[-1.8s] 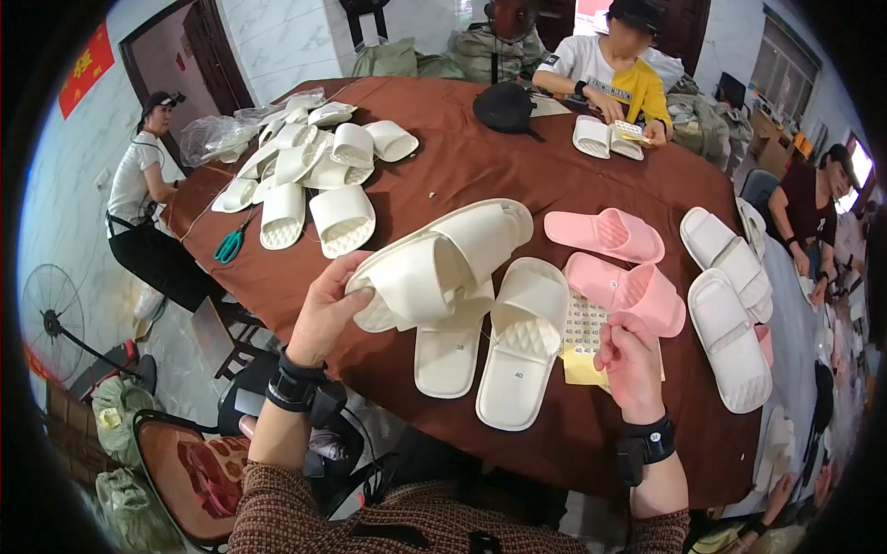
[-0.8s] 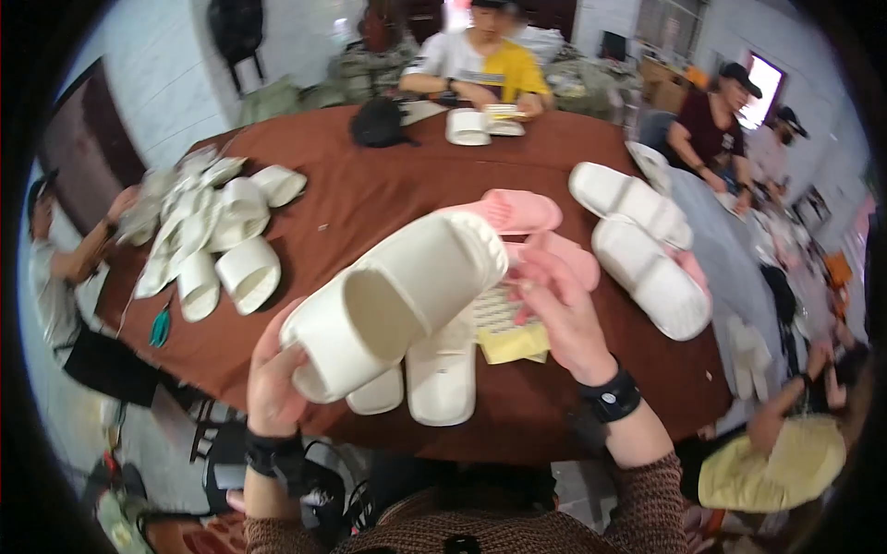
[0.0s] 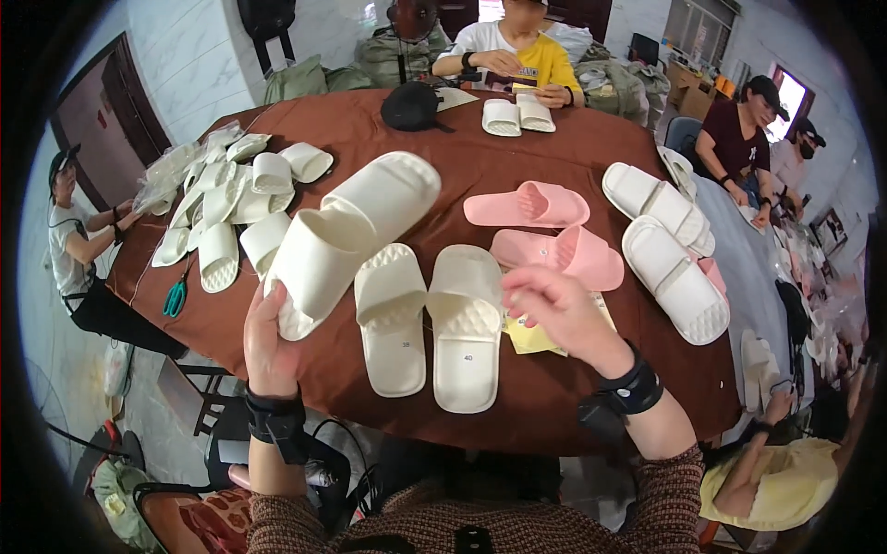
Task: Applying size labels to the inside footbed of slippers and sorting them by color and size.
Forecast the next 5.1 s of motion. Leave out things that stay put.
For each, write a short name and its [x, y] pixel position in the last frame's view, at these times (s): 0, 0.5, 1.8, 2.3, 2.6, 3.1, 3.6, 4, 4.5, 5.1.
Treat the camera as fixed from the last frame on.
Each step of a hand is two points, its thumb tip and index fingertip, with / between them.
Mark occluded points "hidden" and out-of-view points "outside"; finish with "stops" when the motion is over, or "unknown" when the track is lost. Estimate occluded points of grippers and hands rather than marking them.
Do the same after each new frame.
white slipper: [322, 263] [296, 333] [407, 325] [420, 322] [377, 273] [406, 311] [449, 318] [443, 349] [426, 340] [431, 290]
white slipper: [385, 198] [328, 272] [491, 274] [519, 291] [521, 262] [505, 273] [518, 273] [492, 288] [422, 258] [393, 234]
white slipper: [391, 319] [393, 336] [649, 210] stops
white slipper: [466, 327] [458, 298] [707, 255] stops
left hand: [279, 286]/[288, 259] [268, 362]/[274, 340] [353, 336]/[357, 304] [364, 340]/[382, 332] [310, 334]/[326, 321] [396, 362]/[422, 344] [426, 324]/[428, 288] [451, 330]/[465, 289] [411, 314]/[424, 279] [374, 234]/[409, 229]
right hand: [518, 297]/[500, 281] [412, 336]/[425, 315] [565, 256]/[559, 235] [571, 261]/[551, 266] [604, 265]/[591, 253] [573, 299]/[560, 280] [574, 307]/[569, 284] [546, 316]/[539, 289] [522, 278]/[506, 268] [494, 306]/[480, 276]

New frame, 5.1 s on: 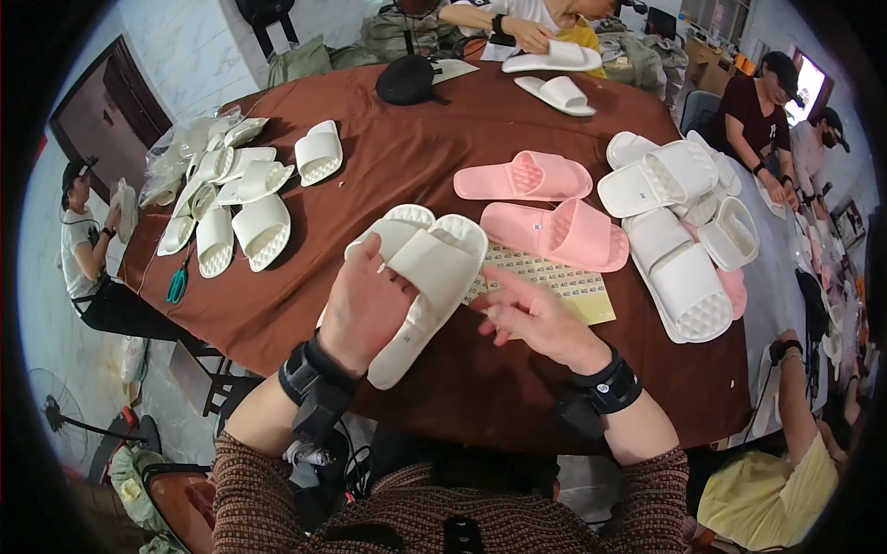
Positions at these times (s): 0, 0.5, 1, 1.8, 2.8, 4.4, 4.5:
white slipper: [430, 291] [429, 296] [404, 282] [372, 287] [355, 278] stops
white slipper: [392, 235] [387, 254] [341, 250] [308, 264] stops
left hand: [374, 236]/[408, 230] [355, 290]/[346, 250] [373, 373]/[352, 309] [391, 382]/[356, 324] [398, 390]/[365, 332] stops
right hand: [493, 307]/[479, 277] [546, 278]/[534, 266] [526, 265]/[523, 261] [442, 283]/[431, 274] [450, 284]/[434, 268] [452, 281]/[440, 262] [452, 281]/[440, 262]

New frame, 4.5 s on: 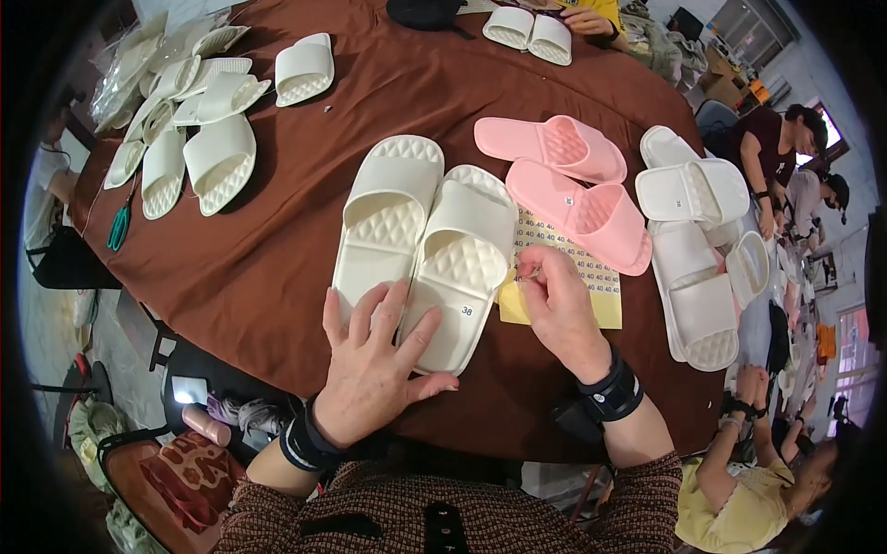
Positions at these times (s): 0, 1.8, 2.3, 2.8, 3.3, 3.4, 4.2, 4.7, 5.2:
left hand: [451, 381]/[432, 315] [451, 382]/[430, 316] [450, 382]/[431, 312] [422, 367]/[404, 321] [406, 346]/[393, 313] [405, 352]/[390, 326] [417, 348]/[406, 321] [405, 348]/[393, 318] [401, 349]/[394, 318]
right hand: [530, 282]/[526, 260] [522, 279]/[523, 258] [531, 272]/[527, 252] [543, 287]/[544, 265] [401, 259]/[398, 246] [398, 261]/[395, 249] [418, 261]/[410, 243] [410, 248]/[405, 236] [405, 246]/[402, 237]

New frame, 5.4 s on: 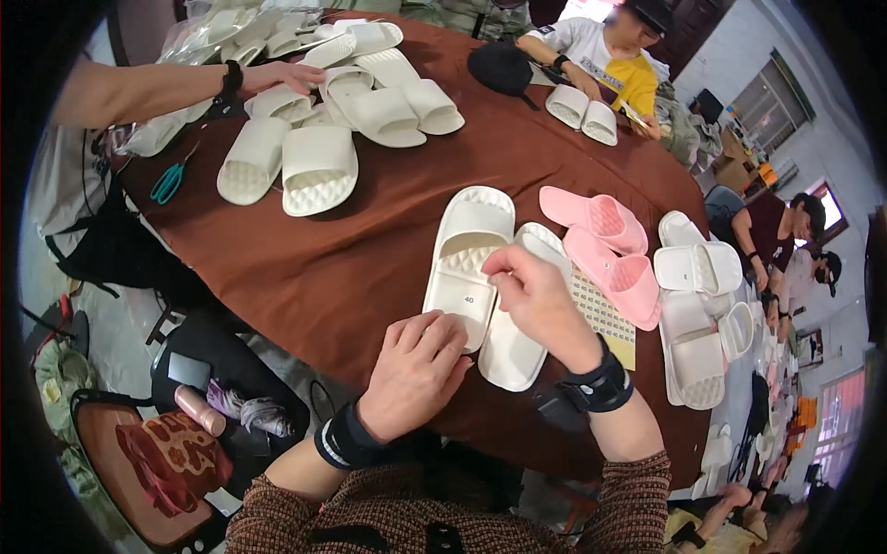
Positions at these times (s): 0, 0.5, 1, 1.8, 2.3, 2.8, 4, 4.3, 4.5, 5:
white slipper: [524, 316] [524, 304] [539, 319] [545, 331] [546, 300] [568, 284] [588, 278] [591, 279] [566, 305] [550, 257]
white slipper: [467, 263] [467, 263] [467, 263] [467, 263] [481, 239] [472, 228] [566, 221] [583, 228] [563, 226] [511, 223]
left hand: [460, 363]/[464, 335] [452, 359]/[458, 333] [412, 315]/[430, 290] [458, 239]/[469, 205] [452, 218]/[455, 178] [446, 215]/[442, 163] [509, 213]/[521, 158] [520, 214]/[543, 173] [555, 230]/[572, 199] [376, 164]/[366, 123]
right hand: [499, 277]/[492, 272] [539, 279]/[547, 243] [548, 302]/[566, 258] [566, 320]/[581, 281] [594, 300]/[591, 272] [604, 308]/[601, 274] [581, 318]/[578, 290] [582, 335]/[585, 285] [546, 341]/[544, 290] [604, 314]/[591, 286]

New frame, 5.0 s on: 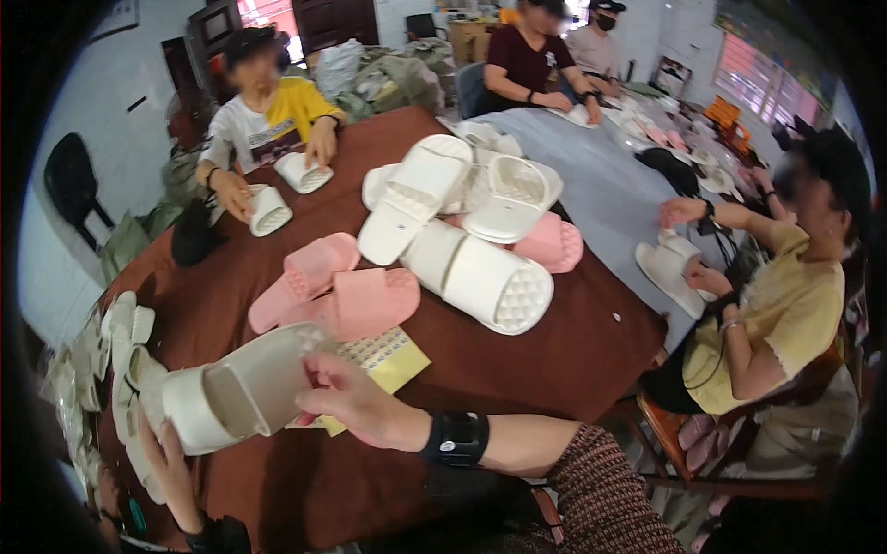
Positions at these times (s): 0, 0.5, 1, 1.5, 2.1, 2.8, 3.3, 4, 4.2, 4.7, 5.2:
white slipper: [256, 384] [264, 370] [264, 384] [449, 355] [491, 280] [534, 238] [564, 221] [571, 224] [568, 225] [522, 268] [522, 268]
white slipper: [197, 411] [191, 401] [179, 407] [395, 317] [446, 255] [496, 212] [536, 197] [539, 195] [536, 199] [511, 216] [511, 216]
white slipper: [158, 441] [158, 441] [158, 441] [158, 441] [158, 441] [158, 441] [158, 441] [158, 441] [158, 441] [175, 433] [188, 421]
left hand: [161, 427]/[141, 408] [154, 418]/[154, 393] [165, 419]/[164, 393] [291, 459]/[276, 414] [284, 501]/[267, 468] [295, 506]/[284, 480] [311, 503]/[297, 482] [206, 474]/[196, 460] [184, 467]/[161, 448] [181, 454]/[151, 428] [185, 448]/[157, 418]
right hand: [296, 396]/[281, 381] [292, 400]/[291, 384] [299, 409]/[299, 388] [490, 346]/[481, 337] [523, 272]/[519, 267] [551, 231]/[553, 235] [573, 241]/[581, 242] [596, 236]/[596, 248] [592, 238]/[592, 250] [492, 255]/[487, 259] [365, 351]/[357, 350]

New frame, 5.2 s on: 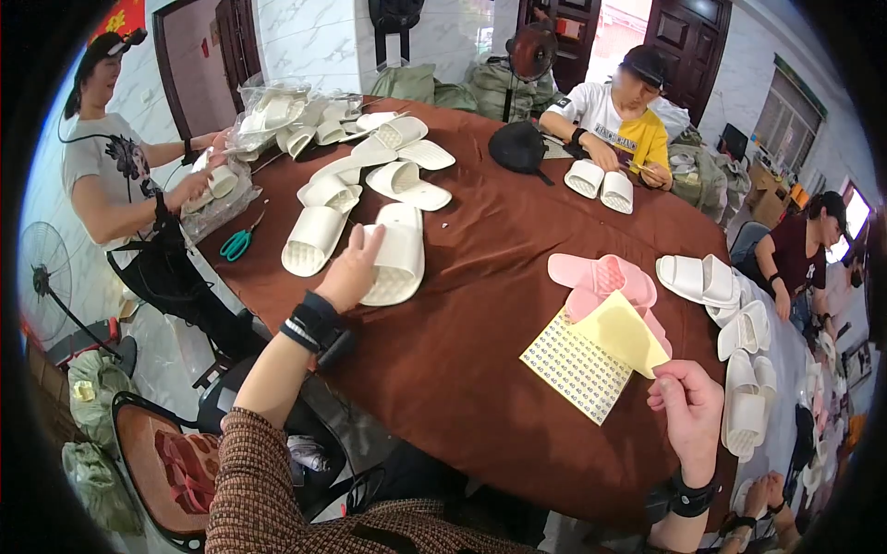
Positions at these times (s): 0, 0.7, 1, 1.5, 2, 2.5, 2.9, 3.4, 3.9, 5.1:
white slipper: [395, 255] [477, 302] [445, 284] [445, 297] stops
white slipper: [316, 235] [376, 259] [372, 257] [403, 266] [403, 266] [403, 266] [403, 266] [403, 266] [403, 266] [472, 389]
pink slipper: hidden hidden hidden [396, 198] [383, 190] [375, 176] [382, 203] [412, 211] [430, 199] [477, 225]
left hand: [368, 267]/[375, 226] [447, 312]/[459, 262] [414, 301]/[437, 255] [391, 266]/[394, 226] [399, 228]/[386, 203] [362, 182]/[368, 184] [363, 212]/[374, 214] [404, 233]/[382, 265] [424, 252]/[402, 253] [437, 333]/[437, 321]
right hand: [664, 377]/[658, 372] [585, 371]/[579, 365] [566, 382]/[561, 379] [560, 390]/[553, 388] [549, 395]/[545, 393] [549, 398]/[545, 395] [547, 397]/[542, 396] [547, 398]/[542, 396] [546, 398]/[539, 395] [540, 380]/[535, 378]

